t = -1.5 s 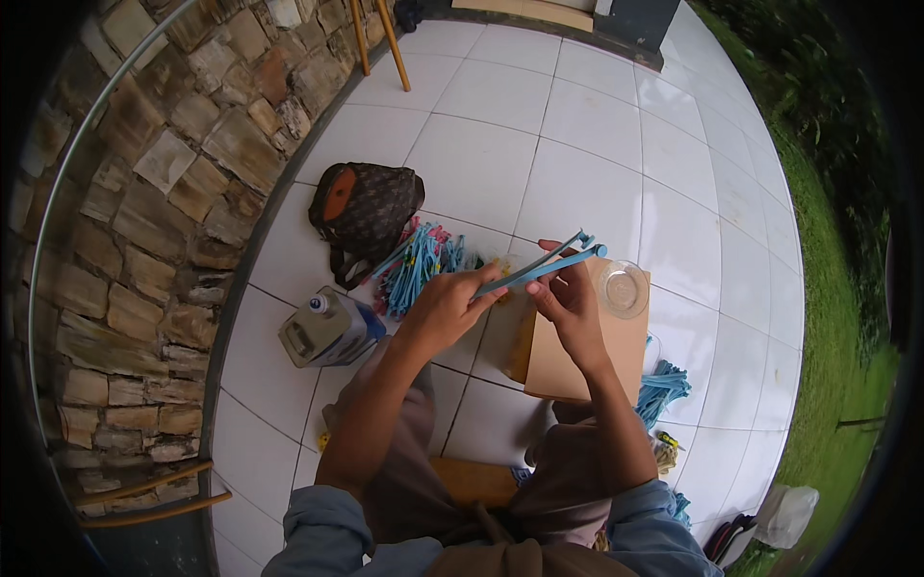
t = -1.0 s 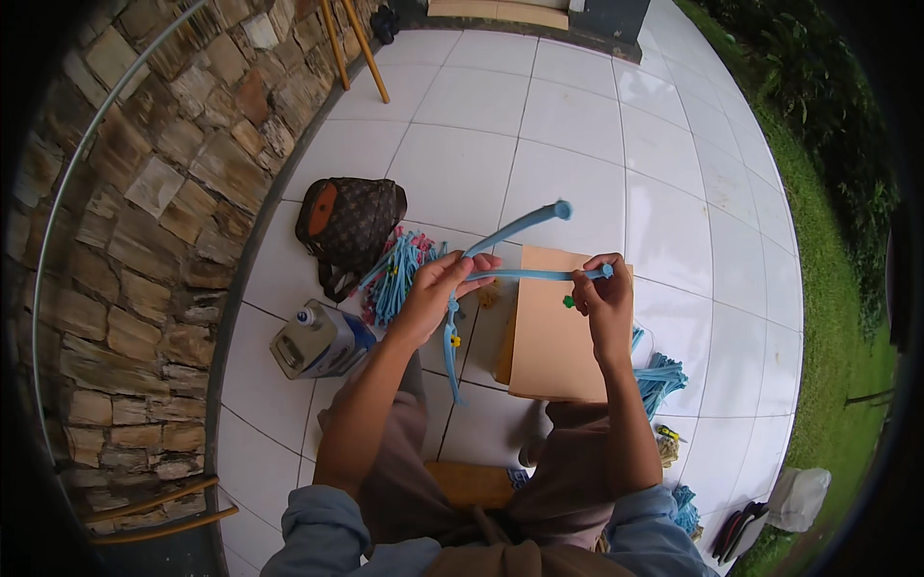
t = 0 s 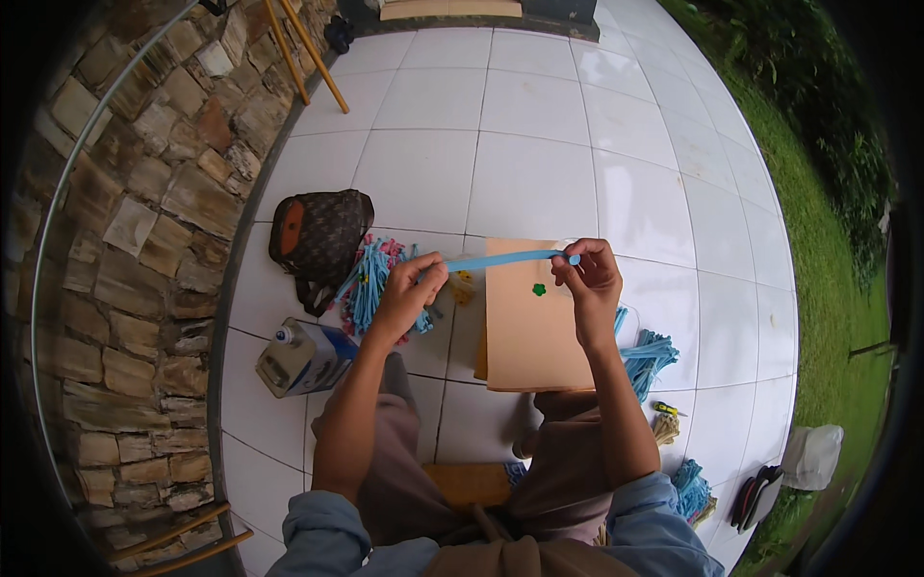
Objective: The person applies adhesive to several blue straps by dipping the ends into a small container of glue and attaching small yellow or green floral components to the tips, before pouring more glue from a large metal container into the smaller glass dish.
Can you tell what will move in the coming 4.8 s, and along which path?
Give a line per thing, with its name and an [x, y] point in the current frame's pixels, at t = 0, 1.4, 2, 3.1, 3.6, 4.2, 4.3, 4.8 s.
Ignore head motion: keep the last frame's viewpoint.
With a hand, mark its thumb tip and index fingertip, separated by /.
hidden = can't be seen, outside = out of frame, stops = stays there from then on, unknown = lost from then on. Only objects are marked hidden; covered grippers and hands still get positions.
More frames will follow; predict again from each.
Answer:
light blue strap: [450, 265] [464, 255] [474, 261] [481, 269] [484, 270] [480, 274] [480, 273] [489, 265]
small green flower ornament: [539, 290] hidden [520, 273] [488, 267] [487, 265] [485, 269] [483, 267] [495, 260]
left hand: [444, 265]/[436, 286] [466, 255]/[462, 274] [507, 285]/[480, 273] [472, 275]/[476, 289] [472, 280]/[470, 293] [472, 285]/[471, 297] [466, 281]/[469, 296] [476, 272]/[475, 282]
right hand: [555, 258]/[571, 246] [546, 291]/[540, 277] [531, 272]/[538, 251] [500, 270]/[504, 265] [497, 269]/[503, 265] [492, 271]/[502, 270] [488, 271]/[501, 260] [479, 262]/[488, 263]

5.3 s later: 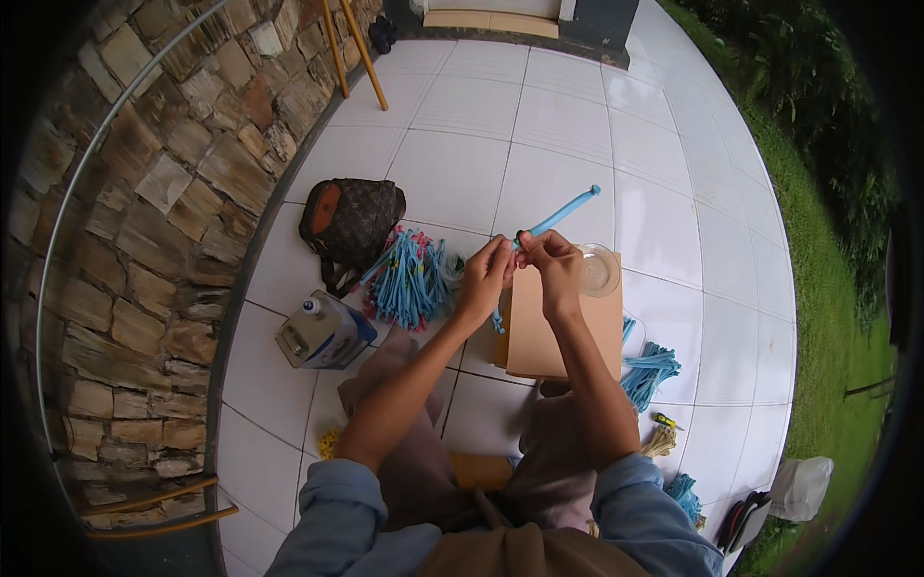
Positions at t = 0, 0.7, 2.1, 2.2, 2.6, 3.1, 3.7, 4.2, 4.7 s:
light blue strap: [520, 242] [424, 334] hidden hidden hidden hidden hidden hidden hidden
large blue and white metal glue can: [323, 333] [323, 333] [323, 333] [323, 333] [323, 333] [323, 333] [326, 328] [318, 306] [402, 290]
small blue and white cap: [309, 306] [309, 306] [309, 306] [309, 306] [309, 306] [309, 306] [309, 306] [339, 273] [436, 271]
pile of blue straps with flower ornaments: [409, 277] [409, 277] [410, 272] [406, 272] [412, 270] [389, 285] stops
left hand: [508, 242]/[508, 266] [415, 330]/[419, 306] [414, 286]/[396, 273] [414, 284]/[395, 271] [422, 286]/[399, 263] [348, 317]/[350, 305] [325, 328]/[303, 330] [308, 298]/[286, 301] [391, 263]/[360, 256]
right hand: [523, 234]/[524, 248] [479, 332]/[482, 299] [419, 289]/[448, 285] [412, 287]/[436, 286] [427, 292]/[438, 286] [417, 301]/[415, 293] [346, 324]/[340, 280] [341, 293]/[349, 253] [436, 290]/[433, 265]

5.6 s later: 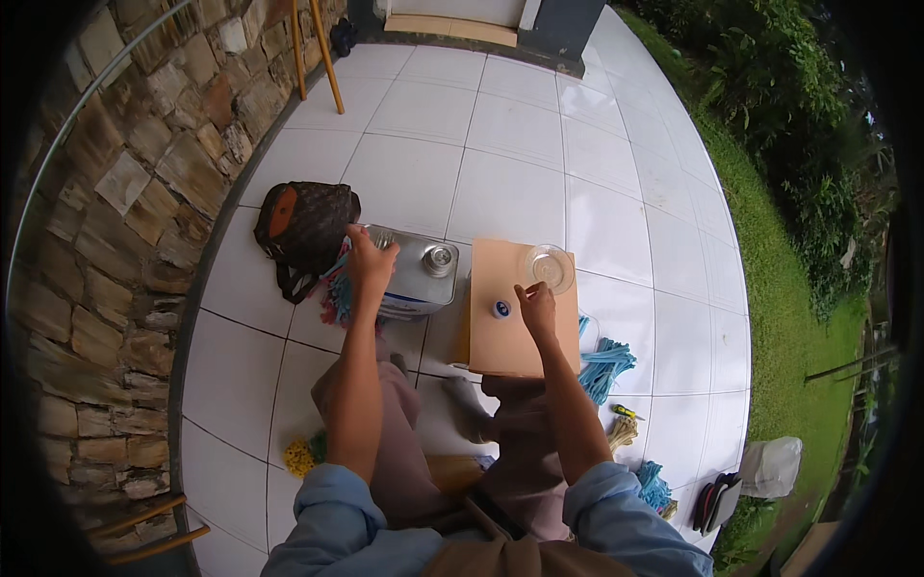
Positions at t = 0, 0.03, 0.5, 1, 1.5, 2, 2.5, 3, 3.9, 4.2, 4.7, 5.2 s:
large blue and white metal glue can: [413, 274] [430, 272] [430, 275] [450, 265] [414, 271] [373, 238] [491, 244] [520, 253] [538, 232] [525, 243] [554, 242] [525, 237]
small clear glass dish: [546, 268] [559, 270] [542, 274] [547, 289] stops
left hand: [392, 244]/[367, 232] [394, 244]/[368, 232] [412, 247]/[387, 234] [432, 236]/[405, 223] [397, 240]/[368, 227] [315, 178]/[291, 128] [471, 225]/[467, 129] [550, 266]/[568, 203] [557, 238]/[591, 204] [547, 247]/[576, 209] [569, 246]/[602, 203] [547, 240]/[576, 202]
right hand: [517, 288]/[533, 290] [527, 287]/[542, 290] [549, 295]/[561, 291] [541, 306]/[572, 284] [419, 330]/[468, 250] [398, 280]/[485, 192] [565, 249]/[583, 217] [555, 298]/[517, 271] [548, 288]/[504, 262] [540, 298]/[495, 276] [570, 299]/[521, 276] [544, 292]/[495, 272]

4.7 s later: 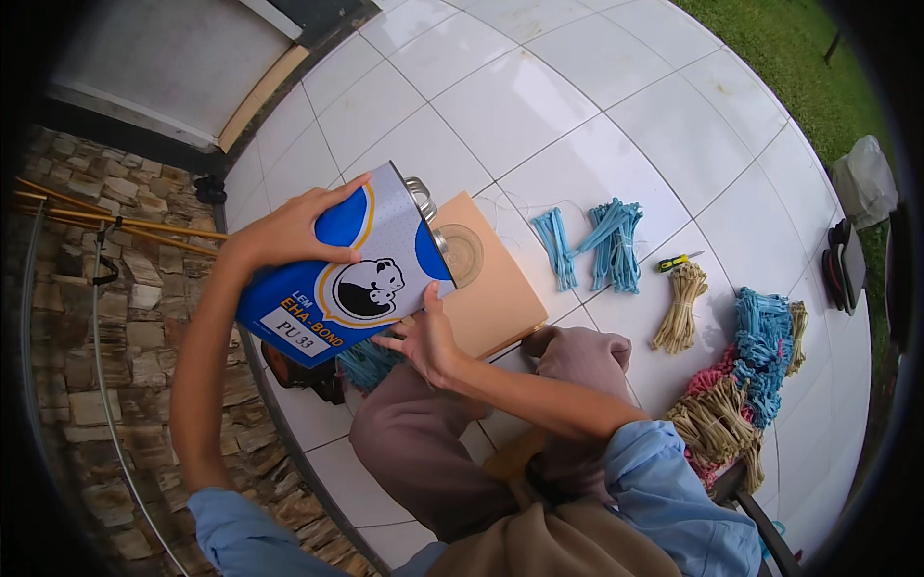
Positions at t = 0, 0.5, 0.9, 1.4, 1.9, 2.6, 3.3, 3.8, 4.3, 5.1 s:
large blue and white metal glue can: [349, 271] [348, 275] [345, 286] [344, 267] [355, 262] [343, 276] [352, 289] [332, 279] [339, 267] [340, 272]
left hand: [353, 268]/[364, 173] [357, 264]/[366, 185] [354, 279]/[367, 193] [358, 269]/[383, 174] [372, 259]/[391, 177] [356, 267]/[365, 185] [364, 279]/[368, 197] [345, 283]/[354, 178] [355, 278]/[381, 177] [344, 295]/[361, 193]
right hand: [440, 277]/[400, 284] [429, 279]/[391, 293] [430, 294]/[393, 302] [428, 289]/[385, 292] [437, 281]/[400, 286] [430, 281]/[392, 289] [435, 291]/[397, 306] [423, 288]/[382, 292] [421, 293]/[375, 293] [422, 289]/[393, 288]

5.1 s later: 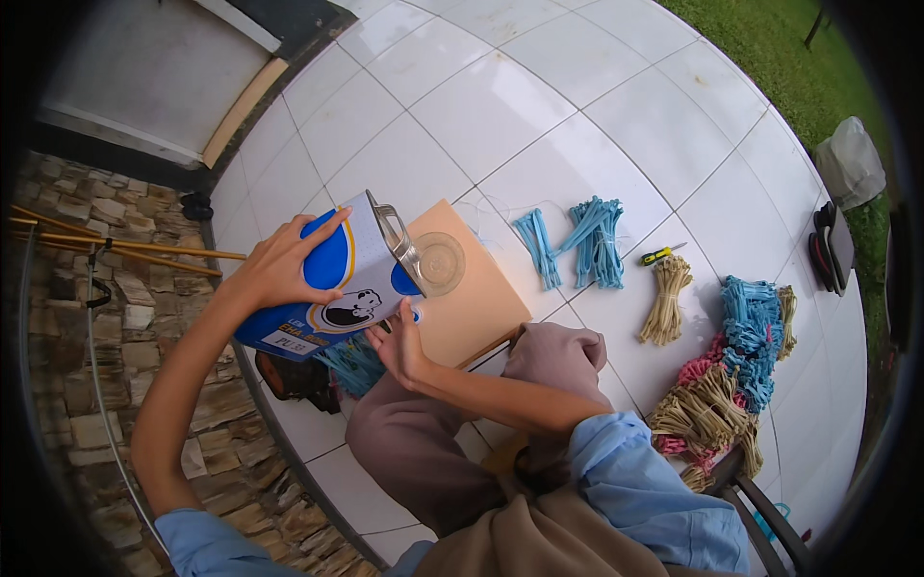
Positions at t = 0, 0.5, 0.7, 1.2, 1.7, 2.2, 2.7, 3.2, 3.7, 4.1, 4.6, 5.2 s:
large blue and white metal glue can: [329, 283] [332, 280] [333, 275] [331, 277] [335, 276] [341, 301] [321, 336] [288, 369] [292, 363] [282, 394] [283, 414] [296, 425]
small blue and white cap: [414, 314] [414, 314] [414, 314] [414, 314] [414, 314] [414, 314] [414, 314] [414, 314] [404, 304] [254, 301] [251, 348] [252, 382]
right hand: [410, 295]/[382, 295] [411, 297]/[386, 297] [412, 294]/[385, 296] [412, 298]/[387, 300] [416, 294]/[391, 295] [421, 304]/[403, 306] [366, 313]/[375, 287] [363, 294]/[352, 278] [412, 307]/[401, 293] [269, 301]/[254, 278] [269, 341]/[246, 335] [281, 358]/[290, 361]

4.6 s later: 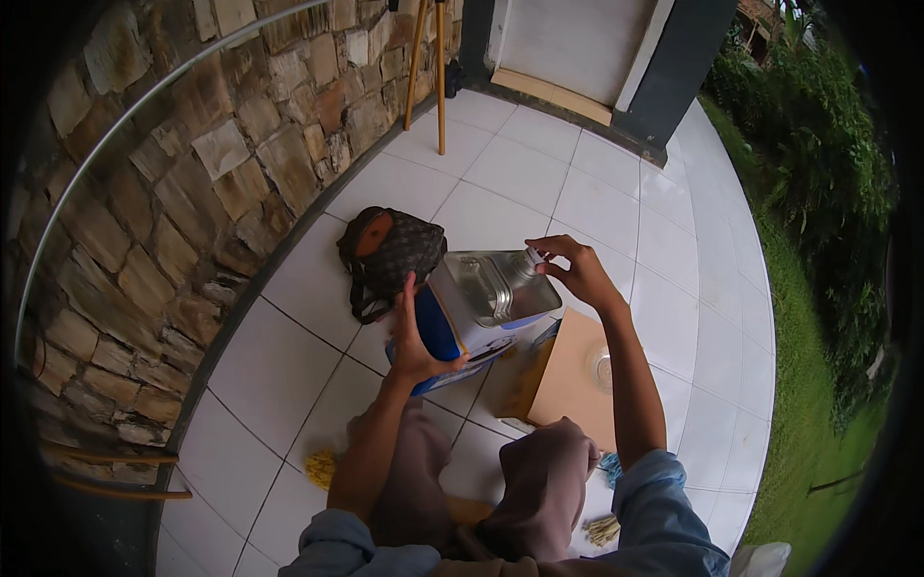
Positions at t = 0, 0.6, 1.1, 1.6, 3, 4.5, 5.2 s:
large blue and white metal glue can: [474, 313] [405, 311] [371, 342] [347, 354] [354, 351] stops
small blue and white cap: [534, 257] [435, 243] [390, 313] [364, 328] [358, 320] hidden [361, 320]
left hand: [469, 352]/[408, 275] [400, 351]/[335, 296] [366, 382]/[334, 335] [341, 395]/[307, 347] [358, 336]/[360, 327] [383, 315]/[372, 309] [563, 358]/[570, 343]
right hand: [537, 270]/[530, 241] [475, 269]/[452, 272] [415, 318]/[403, 320] [386, 333]/[381, 335] [370, 335]/[365, 313] [450, 360]/[443, 342] [566, 360]/[565, 358]

